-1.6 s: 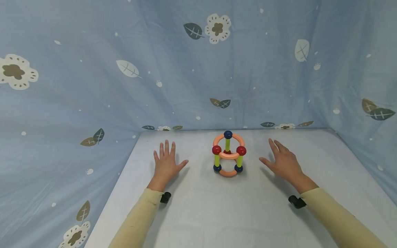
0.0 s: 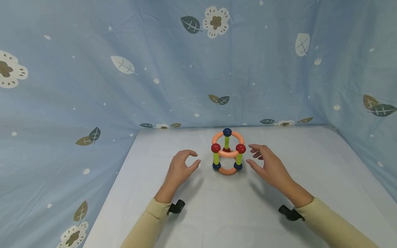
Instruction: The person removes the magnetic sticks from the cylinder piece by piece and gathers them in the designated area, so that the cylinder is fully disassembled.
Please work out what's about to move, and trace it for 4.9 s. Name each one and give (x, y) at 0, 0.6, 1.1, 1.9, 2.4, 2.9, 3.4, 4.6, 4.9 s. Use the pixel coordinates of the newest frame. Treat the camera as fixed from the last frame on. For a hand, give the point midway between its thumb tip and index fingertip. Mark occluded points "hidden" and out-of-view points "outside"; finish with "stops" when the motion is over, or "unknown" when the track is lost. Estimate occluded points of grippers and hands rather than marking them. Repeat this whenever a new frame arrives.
left hand: (197, 159) (204, 155) (215, 152) (225, 155) stops
right hand: (248, 155) (241, 149) stops

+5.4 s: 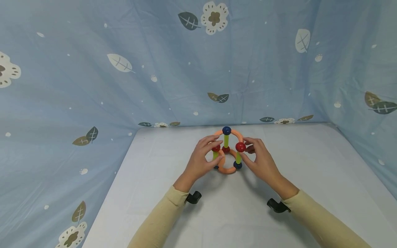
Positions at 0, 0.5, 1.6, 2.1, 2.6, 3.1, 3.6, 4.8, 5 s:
curved orange magnetic stick: (222, 158) (222, 158) (223, 158) (223, 159) (229, 161) (235, 163) (238, 164) stops
red magnetic ball: (216, 147) (216, 147) (215, 147) (215, 147) (219, 152) (224, 157) (228, 159) stops
left hand: (222, 150) (210, 147) (212, 163) (213, 165) (216, 171) (221, 176) (224, 177) (222, 177) (218, 174)
right hand: (242, 148) (245, 151) (240, 166) (240, 166) (241, 162) (240, 159) (239, 157) (242, 162) (243, 162)

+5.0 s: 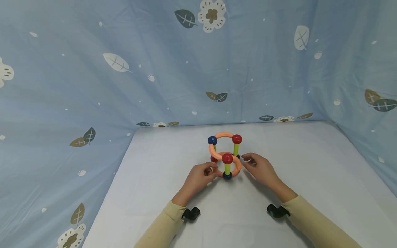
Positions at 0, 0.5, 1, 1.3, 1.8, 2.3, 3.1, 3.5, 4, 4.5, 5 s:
curved orange magnetic stick: (238, 163) (238, 163) (238, 163) (238, 163) (237, 162) (237, 161) (259, 163) (268, 164) (273, 165) stops
left hand: (217, 173) (206, 160) (210, 156) (220, 157) (228, 161) stops
right hand: (242, 162) (240, 159) (235, 160) (233, 160) (232, 160) (233, 161) (257, 164) (265, 163) (269, 164) (270, 163) (268, 160)

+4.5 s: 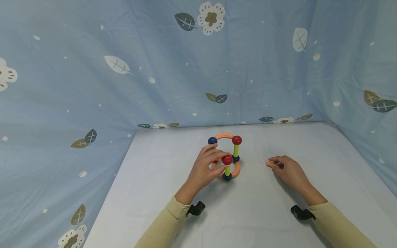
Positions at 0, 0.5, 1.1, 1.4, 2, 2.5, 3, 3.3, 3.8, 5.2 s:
left hand: (227, 161) (222, 159) (215, 156) (214, 155) (217, 158) stops
right hand: (270, 164) (268, 161) (258, 161) (248, 163) (230, 160) (224, 162) (224, 163) (224, 163) (225, 164) (227, 160)

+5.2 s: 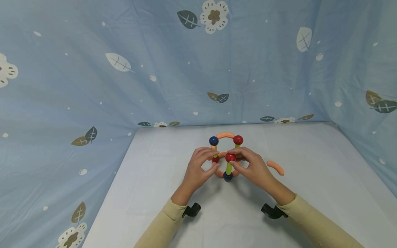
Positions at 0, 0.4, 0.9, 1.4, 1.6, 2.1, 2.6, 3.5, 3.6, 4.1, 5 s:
red magnetic ball: (231, 158) (231, 157) (230, 158) (230, 159) (229, 158) (230, 157) (237, 159) (252, 146) stops
left hand: (218, 160) (218, 163) (223, 167) (228, 169) stops
right hand: (229, 160) (228, 159) (228, 160) (227, 161) (227, 161) (229, 160) (236, 161) (251, 146) stops

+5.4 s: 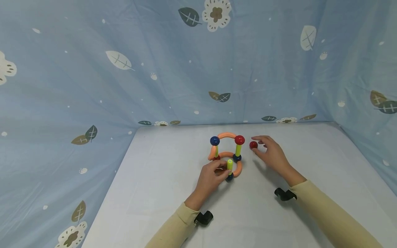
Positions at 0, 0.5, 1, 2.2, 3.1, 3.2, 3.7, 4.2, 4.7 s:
right hand: (253, 145) (245, 143) (239, 141) (237, 138) (237, 139) (237, 139) (244, 142) (241, 163) (233, 176)

